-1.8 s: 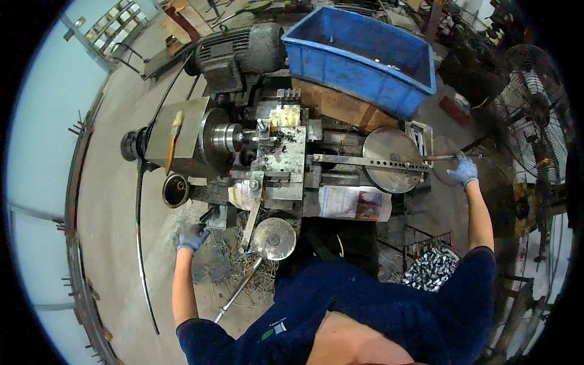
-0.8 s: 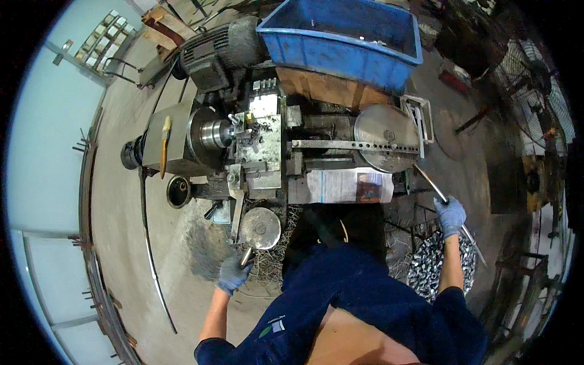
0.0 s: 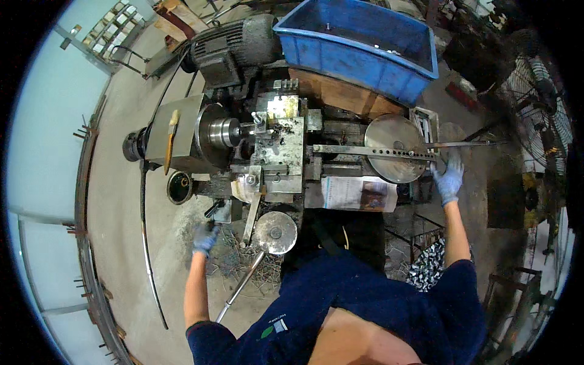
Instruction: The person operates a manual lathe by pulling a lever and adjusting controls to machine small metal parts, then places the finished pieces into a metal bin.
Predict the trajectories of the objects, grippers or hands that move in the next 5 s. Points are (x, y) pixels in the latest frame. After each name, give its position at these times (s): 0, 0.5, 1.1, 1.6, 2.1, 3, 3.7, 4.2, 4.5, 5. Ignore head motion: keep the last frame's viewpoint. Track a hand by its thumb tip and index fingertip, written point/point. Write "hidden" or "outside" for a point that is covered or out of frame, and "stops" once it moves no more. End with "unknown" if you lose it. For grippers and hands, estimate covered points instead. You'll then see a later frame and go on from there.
long dark collet clamp lever: (146, 242) (146, 242) (146, 242) (162, 250) (158, 242) (158, 179) (155, 198) (156, 209) (155, 232) (158, 236)
small black switch handle: (212, 210) (222, 203) (216, 215) hidden hidden hidden hidden hidden hidden hidden
small metal part: (245, 131) (245, 131) (245, 126) (238, 128) (333, 29) hidden hidden hidden hidden hidden
small metal part: hidden hidden hidden hidden hidden hidden hidden (437, 239) (456, 237) (391, 155)
left hand: (220, 227)/(214, 222) (228, 208)/(220, 207) (142, 222)/(138, 218) (173, 255)/(171, 262) (170, 240)/(171, 239) (162, 230)/(166, 237) (159, 231)/(163, 236) (159, 231)/(161, 234) (159, 236)/(159, 236) (167, 237)/(166, 235)
right hand: (433, 167)/(451, 153) (433, 197)/(439, 198) (249, 156)/(254, 130) (243, 157)/(240, 138) (319, 41)/(342, 39) (457, 237)/(461, 240) (443, 239)/(450, 240) (441, 239)/(446, 240) (457, 236)/(460, 243) (406, 175)/(396, 159)

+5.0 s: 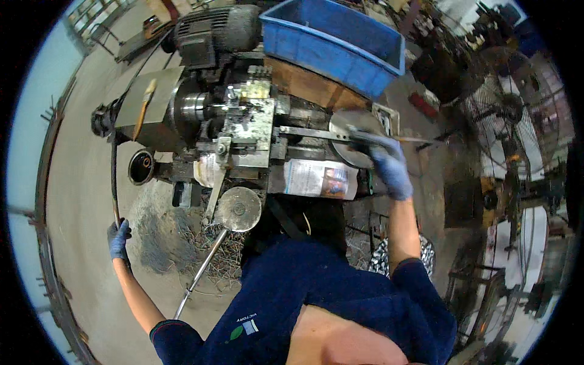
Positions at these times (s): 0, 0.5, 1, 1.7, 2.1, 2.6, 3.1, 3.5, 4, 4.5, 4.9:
long steel carriage feed lever: (420, 141) (420, 141) (420, 141) (420, 141) (420, 141) (423, 142) (418, 205) (415, 209) (420, 144) stops
chrome cross-slide lever on a small disc: (201, 272) (201, 272) (201, 272) (201, 272) (201, 272) (201, 272) (209, 256) (210, 253) (210, 252) (203, 267) (203, 267)
long dark collet clamp lever: (117, 219) (123, 234) (123, 236) (101, 216) (106, 227) stops
small metal part: (353, 140) (216, 106) (208, 101) (218, 109) stops
left hand: (125, 222)/(125, 221) (131, 239)/(130, 238) (130, 239)/(126, 241) (105, 215)/(101, 211) (178, 197)/(177, 195) (177, 222)/(173, 214) (224, 248)/(214, 248) (224, 246)/(216, 246) (227, 250)/(217, 249) (179, 196)/(170, 193) (185, 194)/(179, 195)
right hand: (369, 151)/(359, 139) (212, 137)/(222, 111) (189, 125)/(201, 108) (198, 97)/(212, 84) (375, 117)/(380, 116) (418, 155)/(428, 140) (407, 195)/(417, 201) (404, 201)/(412, 205) (414, 144)/(425, 138) (384, 188)/(395, 183) (392, 186)/(399, 186)

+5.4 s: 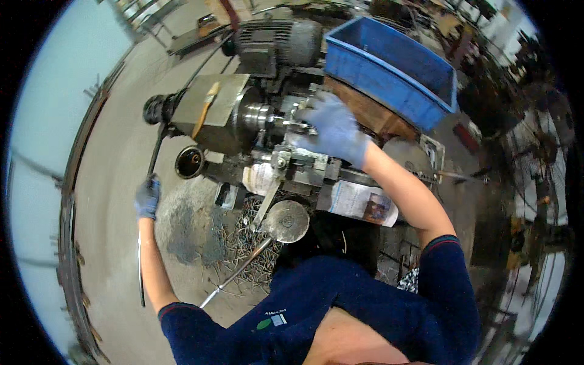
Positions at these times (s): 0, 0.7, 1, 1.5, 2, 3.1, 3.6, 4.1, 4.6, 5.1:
long dark collet clamp lever: (144, 208) (155, 218) (156, 215) (152, 202) (159, 159) (154, 210) (158, 216) (161, 234) (160, 232) (134, 218)
small metal part: (276, 119) (259, 121) (288, 79) (438, 75) hidden hidden hidden hidden hidden hidden
small metal part: hidden hidden hidden hidden hidden (454, 261) (281, 118) (278, 113) (274, 110) (277, 117)
left hand: (155, 183)/(152, 181) (164, 222)/(164, 227) (166, 218)/(168, 220) (157, 211)/(158, 213) (183, 202)/(181, 203) (162, 215)/(163, 212) (165, 221)/(160, 222) (168, 241)/(162, 241) (165, 238)/(160, 238) (133, 225)/(131, 223)
right hand: (294, 140)/(303, 119) (265, 150)/(266, 134) (292, 96)/(314, 83) (437, 84)/(444, 81) (445, 259)/(450, 264) (452, 260)/(452, 261) (290, 161)/(291, 132) (264, 149)/(278, 126) (252, 139)/(256, 117) (259, 142)/(261, 120)

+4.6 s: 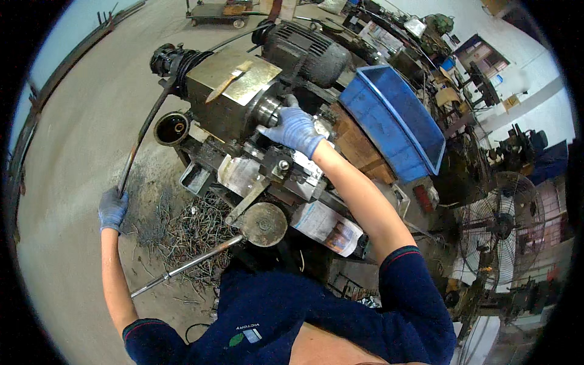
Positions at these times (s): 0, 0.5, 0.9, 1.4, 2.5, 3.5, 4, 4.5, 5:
long steel carriage feed lever: (422, 229) (422, 229) (422, 229) (420, 227) (393, 280) (423, 227) stops
chrome cross-slide lever on a small disc: (187, 266) (187, 266) (187, 266) (187, 266) (200, 249) (199, 260) stops
long dark collet clamp lever: (120, 187) (97, 160) (101, 163) (101, 163) (101, 163) (101, 163) (101, 163) (101, 163) (117, 172)
small black switch handle: hidden hidden (174, 179) (181, 173) (204, 176) (177, 174) (192, 172) (188, 177) hidden
steel lathe tool carriage: (301, 169) (301, 169) (301, 169) (301, 169) (318, 159) (308, 157) stops
small metal part: (282, 114) (283, 121) (269, 123) (269, 123) (269, 123) (269, 123) (269, 123) (269, 123) (261, 116)
left hand: (123, 195)/(117, 194) (93, 168)/(92, 165) (172, 169)/(168, 164) (181, 178)/(179, 172) (214, 252)/(208, 246) (183, 184)/(178, 180) (194, 178)/(186, 175) (164, 163)/(161, 158) (121, 183)/(114, 194)
right hand: (260, 132)/(271, 113) (268, 137)/(277, 118) (352, 172)/(361, 161) (409, 228)/(420, 220) (385, 274)/(391, 279) (383, 246)/(397, 244) (377, 258)/(382, 260) (329, 163)/(341, 150) (269, 145)/(273, 130)

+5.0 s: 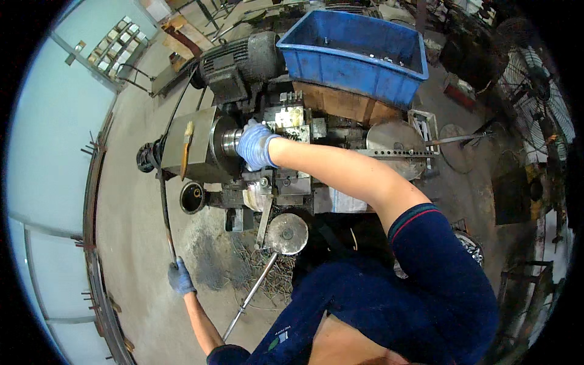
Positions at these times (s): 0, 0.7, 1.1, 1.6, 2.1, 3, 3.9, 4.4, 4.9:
long dark collet clamp lever: (172, 254) (171, 238) (168, 227) (165, 198) (166, 210) (172, 246) (175, 266) (174, 267) (154, 260)
small metal part: (245, 141) (357, 47) hidden hidden hidden hidden hidden hidden hidden
small metal part: hidden hidden hidden hidden (456, 239) (379, 153) (253, 136) (249, 140) (256, 141)
left hand: (180, 259)/(181, 269) (182, 244)/(182, 244) (178, 242)/(179, 245) (181, 234)/(181, 239) (174, 238)/(175, 244) (180, 247)/(178, 248) (186, 268)/(182, 268) (185, 267)/(182, 268) (160, 267)/(157, 264)
right hand: (256, 166)/(252, 151) (338, 51)/(359, 51) (442, 94)/(453, 87) (459, 234)/(464, 240) (453, 239)/(461, 241) (400, 160)/(385, 153) (251, 165)/(259, 141) (225, 141)/(241, 136) (219, 132)/(234, 134)

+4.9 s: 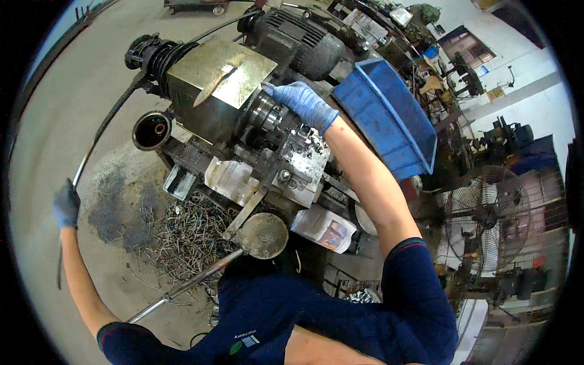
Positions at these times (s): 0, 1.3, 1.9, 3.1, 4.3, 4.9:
long steel carriage feed lever: (414, 223) (414, 223) (405, 229) (402, 234) (418, 226) (418, 226)
chrome cross-slide lever on a small disc: (186, 285) (186, 285) (193, 273) (195, 261) (189, 277) (189, 277)
long dark collet clamp lever: (76, 181) (93, 172) (93, 172) (93, 172) (93, 172) (84, 177)
small black switch handle: hidden (166, 167) (188, 178) (188, 178) (173, 176) hidden
steel lathe tool carriage: (303, 164) (303, 164) (334, 164) (354, 170) (365, 164) (365, 164)
small metal part: (284, 120) (284, 120) (284, 120) (284, 120) (284, 120) (269, 114)
left hand: (72, 188)/(70, 182) (166, 174)/(163, 173) (207, 265)/(202, 252) (206, 260)/(199, 255) (179, 179)/(170, 175) (86, 179)/(81, 184)
right hand: (266, 88)/(270, 102) (404, 229)/(406, 229) (398, 230)/(406, 230) (399, 234)/(408, 232) (389, 232)/(393, 232) (260, 147)/(264, 124)

